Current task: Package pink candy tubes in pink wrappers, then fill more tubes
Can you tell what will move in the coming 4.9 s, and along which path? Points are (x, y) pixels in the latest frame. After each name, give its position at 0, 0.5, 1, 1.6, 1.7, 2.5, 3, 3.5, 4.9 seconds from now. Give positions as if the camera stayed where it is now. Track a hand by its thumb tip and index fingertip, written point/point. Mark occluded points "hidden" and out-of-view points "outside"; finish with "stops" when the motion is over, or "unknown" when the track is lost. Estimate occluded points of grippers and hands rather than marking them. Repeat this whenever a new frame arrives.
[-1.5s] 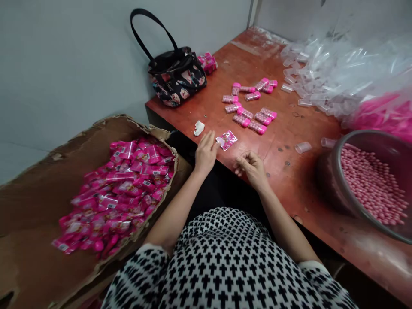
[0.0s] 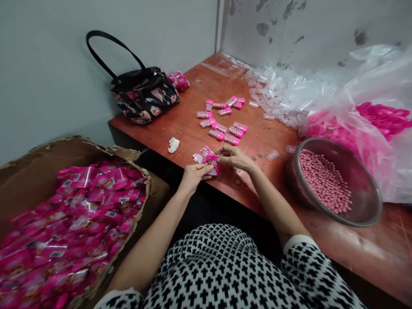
pink printed wrapper: (211, 165) (205, 164) (201, 162) (205, 161) (206, 161) (212, 160) (208, 162) (211, 167) hidden
pink-capped candy tube: (232, 140) (236, 150) (235, 150) (213, 175) (213, 174) (217, 171) (215, 174) (213, 173) hidden
left hand: (215, 166)/(213, 168) (203, 163)/(203, 165) (201, 161)/(200, 163) (205, 159)/(206, 165) (207, 160)/(208, 166) (220, 166)/(218, 172) (217, 172)/(218, 179) (217, 175)/(216, 183) (203, 159)/(206, 156)
right hand: (218, 156)/(218, 152) (243, 151)/(234, 145) (232, 152)/(238, 156) (213, 178)/(216, 178) (213, 177)/(216, 178) (216, 176)/(220, 176) (217, 177)/(219, 181) (216, 179)/(218, 182) (217, 163)/(219, 162)

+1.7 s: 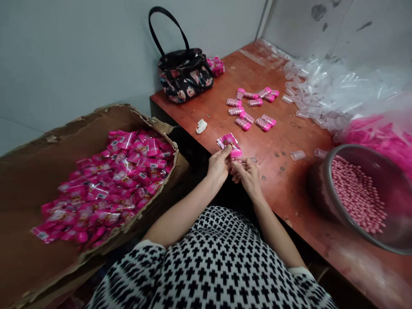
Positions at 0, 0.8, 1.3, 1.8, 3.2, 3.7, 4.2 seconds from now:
pink printed wrapper: hidden hidden hidden hidden (230, 141) (234, 149) (221, 137)
left hand: (232, 143)/(231, 150) (245, 151)/(241, 158) (241, 156)/(239, 164) (241, 159)/(237, 167) (227, 144)/(229, 142) (237, 153)/(235, 157) (224, 139)/(221, 145)
right hand: (235, 161)/(237, 163) (238, 161)/(240, 162) (239, 162)/(239, 166) (237, 163)/(238, 168) (240, 149)/(241, 149) (236, 151)/(236, 143) unknown

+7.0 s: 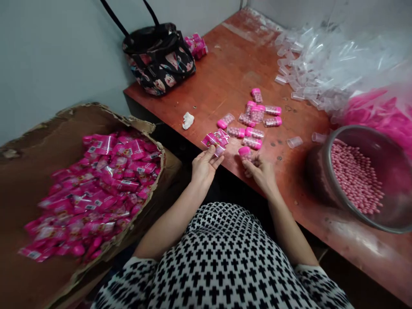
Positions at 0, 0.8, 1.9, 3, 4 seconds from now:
pink printed wrapper: (213, 144) (225, 143) (224, 143) hidden hidden
pink-capped candy tube: (246, 157) (232, 160) (228, 154) hidden hidden
left hand: (215, 145)/(214, 148) (226, 147)/(225, 149) (233, 152)/(231, 155) unknown
right hand: (243, 160)/(247, 162) (232, 165)/(235, 164) (230, 162)/(235, 163) (212, 161)/(214, 162) (235, 160)/(235, 167)

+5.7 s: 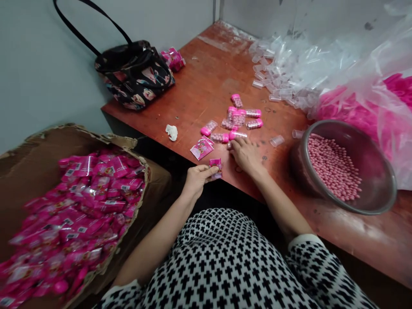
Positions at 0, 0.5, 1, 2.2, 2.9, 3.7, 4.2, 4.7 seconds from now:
pink printed wrapper: (216, 168) (208, 156) (202, 155) (207, 149) (206, 153) hidden hidden hidden
pink printed wrapper: hidden hidden hidden hidden hidden (204, 148) (204, 149) (206, 166)
pink-capped candy tube: (236, 146) (237, 155) (218, 169) (218, 164) (213, 164) hidden hidden hidden
left hand: (220, 167)/(215, 172) (206, 157)/(205, 159) (203, 153)/(203, 155) (217, 157)/(217, 159) (215, 160)/(216, 162) (202, 152)/(203, 146) (200, 149)/(204, 147) (210, 166)/(209, 170)
right hand: (234, 150)/(230, 143) (237, 156)/(245, 156) (219, 175)/(224, 176) (218, 170)/(223, 170) (217, 170)/(218, 165) (214, 165)/(218, 168) (216, 155)/(218, 152) (208, 159)/(208, 153)

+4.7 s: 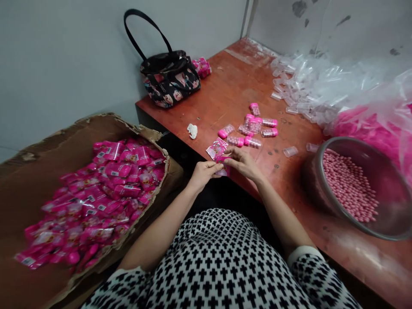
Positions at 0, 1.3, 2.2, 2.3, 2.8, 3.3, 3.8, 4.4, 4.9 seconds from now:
pink printed wrapper: (221, 165) (211, 153) (221, 148) (222, 147) (221, 152) hidden hidden hidden hidden
pink printed wrapper: hidden hidden hidden hidden hidden (217, 151) (220, 150) (227, 166) (218, 156)
pink-capped candy tube: (235, 141) (229, 166) (227, 160) (228, 160) (224, 159) hidden hidden hidden hidden
left hand: (225, 165)/(223, 169) (210, 148)/(211, 152) (228, 153)/(225, 157) (229, 154)/(226, 160) (228, 158)/(226, 163) (185, 147)/(186, 139) (215, 150)/(217, 150) (230, 165)/(228, 167) (219, 153)/(218, 156)
right hand: (225, 158)/(224, 152) (228, 173)/(231, 174) (226, 170)/(230, 170) (226, 170)/(230, 170) (229, 166)/(231, 165) (229, 162)/(231, 165) (230, 156)/(231, 159) (233, 160)/(231, 153) (251, 150)/(255, 151)

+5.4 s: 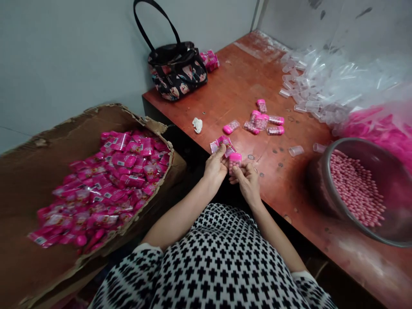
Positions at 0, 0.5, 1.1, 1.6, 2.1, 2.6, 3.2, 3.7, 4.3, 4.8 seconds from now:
pink printed wrapper: (226, 146) (232, 145) (237, 146) (229, 148) hidden hidden hidden hidden hidden hidden
pink printed wrapper: hidden hidden hidden hidden (223, 146) (228, 143) (226, 157) (209, 144) (220, 143) (225, 139)
pink-capped candy tube: (235, 164) (236, 161) (238, 155) (231, 151) hidden hidden hidden hidden hidden hidden
pink-capped candy tube: (231, 127) (231, 127) (231, 127) (231, 127) (231, 127) (231, 127) (230, 128) (233, 142) (229, 160) (232, 154)
left hand: (226, 143)/(225, 147) (236, 148)/(233, 148) (240, 155)/(239, 160) (235, 159)/(237, 161) (219, 150)/(216, 141) (224, 151)/(227, 146) (228, 158)/(225, 162) (210, 141)/(209, 145) (221, 140)/(222, 147) (233, 146)/(230, 151)
right hand: (235, 166)/(236, 167) (235, 165)/(237, 164) (238, 161)/(241, 159) (234, 160)/(239, 157) (234, 158)/(236, 161) (233, 148)/(238, 143) (236, 132)/(230, 127) (234, 142)/(232, 146) (229, 161)/(228, 162) (231, 159)/(230, 159)

